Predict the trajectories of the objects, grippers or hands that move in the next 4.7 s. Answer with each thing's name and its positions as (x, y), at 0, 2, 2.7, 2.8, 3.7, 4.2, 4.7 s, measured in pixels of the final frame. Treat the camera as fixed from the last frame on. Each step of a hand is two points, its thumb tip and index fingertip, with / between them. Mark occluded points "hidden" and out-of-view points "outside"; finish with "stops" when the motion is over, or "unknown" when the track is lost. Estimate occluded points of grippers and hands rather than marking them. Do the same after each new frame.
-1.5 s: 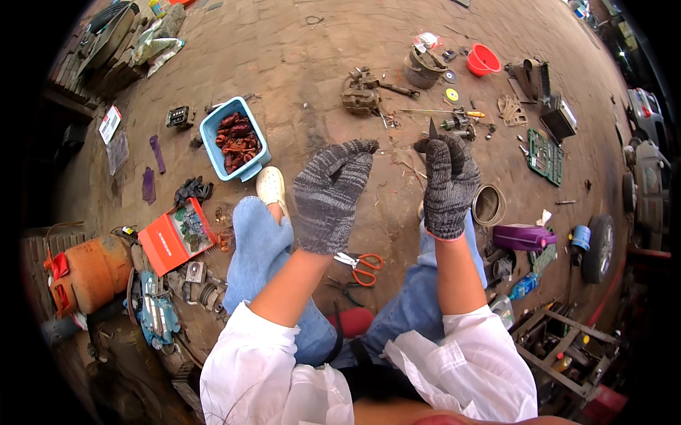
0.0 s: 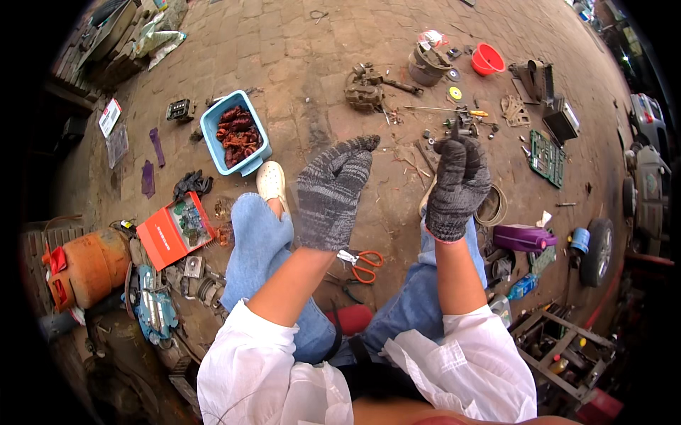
flat metal blade: (455, 129) (419, 128) (410, 124) (422, 119) (422, 128) (411, 132) (379, 148)
small copper wire coil: (378, 143) (387, 144) (385, 149) (396, 146) (395, 148) (391, 139) (373, 148)
left hand: (364, 160)/(368, 145) (373, 161)/(373, 150) (374, 161)/(377, 150) (381, 161)/(385, 148) (386, 163)/(387, 151) (377, 156)/(380, 144) (366, 160)/(364, 148)
right hand: (445, 146)/(445, 138) (396, 140)/(393, 135) (398, 138)/(392, 133) (405, 137)/(398, 133) (405, 146)/(402, 138) (413, 144)/(408, 142) (383, 164)/(391, 155)

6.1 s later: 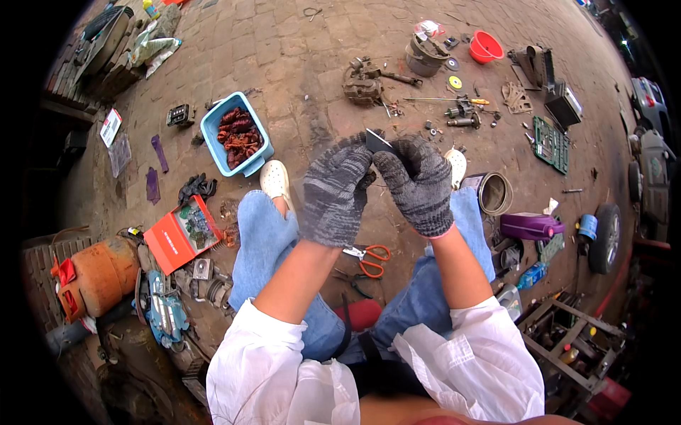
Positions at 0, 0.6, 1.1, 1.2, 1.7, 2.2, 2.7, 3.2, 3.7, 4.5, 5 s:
flat metal blade: (379, 143) (377, 141) (405, 115) (448, 98) (375, 143) (374, 144) (371, 140) (436, 118) (478, 104) (422, 131) (452, 128)
small copper wire coil: (376, 136) (374, 136) (390, 148) (395, 153) (378, 135) (378, 136) (378, 136) (398, 150) (376, 163) (386, 145) (409, 156)
left hand: (362, 177)/(367, 151) (362, 160)/(367, 147) (373, 164)/(377, 153) (378, 165)/(382, 154) (370, 181)/(377, 158) (372, 184)/(372, 159) (374, 178)/(372, 154) (378, 182)/(386, 154) (358, 158)/(366, 134) (375, 157)/(374, 130) (396, 171)/(399, 160)
right hand: (379, 158)/(388, 150) (377, 156)/(385, 152) (412, 129)/(413, 130) (443, 117)/(438, 120) (375, 162)/(385, 149) (379, 156)/(385, 152) (372, 159)/(379, 152) (434, 126)/(424, 129) (458, 107)/(458, 104) (397, 145)/(396, 136) (417, 142)/(419, 131)

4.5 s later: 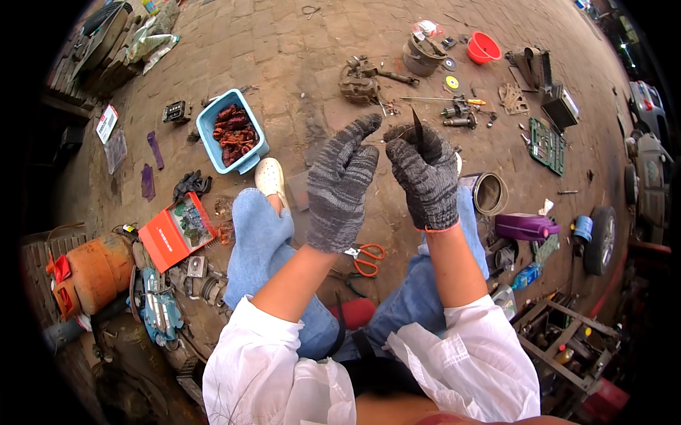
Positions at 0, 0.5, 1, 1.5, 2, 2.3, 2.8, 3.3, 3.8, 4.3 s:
flat metal blade: (418, 130) (449, 127) (436, 104) (368, 143) (392, 139) (359, 147) (404, 121) (368, 141) (418, 110) (417, 106)
small copper wire coil: (382, 142) (405, 154) (365, 133) (366, 133) (363, 129) (371, 131) (363, 128) (373, 128) (368, 131) (377, 142)
left hand: (371, 155)/(370, 128) (392, 169)/(395, 158) (351, 150)/(354, 137) (358, 164)/(359, 145) (353, 166)/(360, 139) (350, 157)/(363, 134) (349, 152)/(365, 137) (353, 148)/(369, 135) (351, 153)/(370, 139) (347, 162)/(368, 147)
right hand: (393, 143)/(392, 134) (413, 140)/(416, 129) (430, 125)/(427, 117) (375, 161)/(373, 145) (391, 151)/(391, 139) (372, 169)/(369, 152) (399, 144)/(399, 133) (375, 159)/(373, 146) (415, 131)/(415, 126) (411, 127)/(416, 125)

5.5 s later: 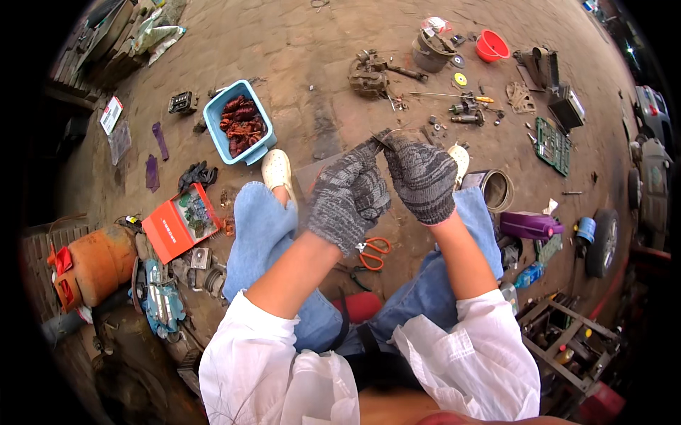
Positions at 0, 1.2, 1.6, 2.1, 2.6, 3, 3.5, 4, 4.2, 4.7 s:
flat metal blade: (383, 145) (443, 114) (443, 115) (422, 112) (380, 139) (403, 131) (426, 117) (378, 146) (381, 141) (432, 97)
small copper wire coil: (387, 133) (408, 150) (407, 145) (393, 139) (376, 133) (378, 133) (383, 126) (385, 137) (382, 133) (383, 138)
left hand: (363, 153)/(370, 156) (393, 171)/(400, 160) (403, 168)/(410, 154) (379, 158)/(386, 146) (373, 154)/(374, 146) (369, 158)/(373, 138) (372, 163)/(381, 143) (368, 161)/(374, 150) (370, 161)/(372, 149) (364, 161)/(369, 148)
right hand: (392, 156)/(389, 146) (419, 123)/(418, 122) (419, 126)/(416, 123) (414, 132)/(414, 126) (386, 153)/(382, 140) (406, 159)/(406, 139) (416, 140)/(417, 133) (381, 169)/(379, 142) (381, 162)/(379, 137) (423, 123)/(426, 124)

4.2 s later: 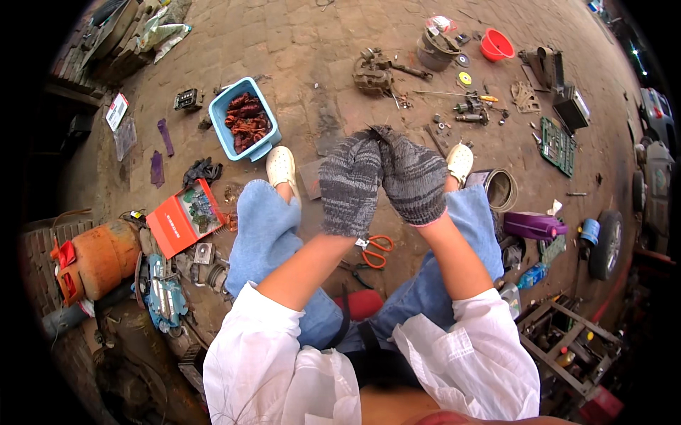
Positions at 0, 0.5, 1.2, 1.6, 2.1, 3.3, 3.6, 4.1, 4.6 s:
flat metal blade: (382, 137) (433, 94) (379, 134) (376, 133) (374, 129) (366, 132) (367, 130) (367, 130) (401, 101)
small copper wire coil: (383, 129) (384, 134) (382, 124) (382, 125) (380, 122) (372, 120) (373, 120) (373, 121) (392, 133)
left hand: (371, 157)/(373, 145) (364, 157)/(370, 144) (368, 149)/(369, 139) (369, 157)/(369, 144) (367, 157)/(369, 147) (356, 145)/(364, 138) (358, 150)/(366, 138) (361, 156)/(366, 139) (373, 155)/(377, 141)
right hand: (382, 158)/(380, 133) (424, 120)/(428, 120) (382, 150)/(390, 143) (379, 151)/(385, 147) (378, 146)/(384, 143) (369, 150)/(379, 144) (371, 147)/(379, 143) (376, 144)/(376, 147) (403, 126)/(403, 122)

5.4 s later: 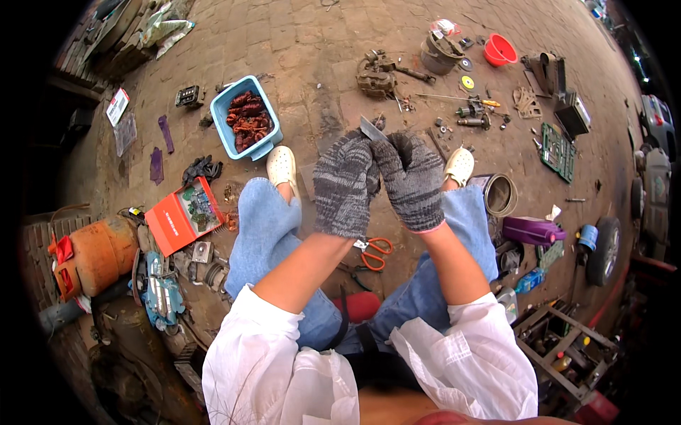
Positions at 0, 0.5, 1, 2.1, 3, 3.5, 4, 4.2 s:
flat metal blade: (372, 131) (437, 97) (447, 110) (441, 102) (386, 130) (403, 137) (445, 124) (403, 138)
small copper wire coil: (380, 123) (392, 129) (413, 131) (397, 134) (386, 124) (399, 136) (408, 134) (406, 135)
left hand: (366, 159)/(371, 149) (377, 159)/(386, 143) (395, 154)/(405, 140) (381, 150)/(391, 142) (380, 149)/(375, 136) (390, 158)/(390, 141) stops
right hand: (375, 146)/(384, 144) (428, 119)/(419, 121) (420, 124)/(415, 117) (423, 127)/(418, 122) (393, 149)/(395, 145) (401, 161)/(402, 144) (434, 143)/(434, 136) (400, 171)/(405, 143)

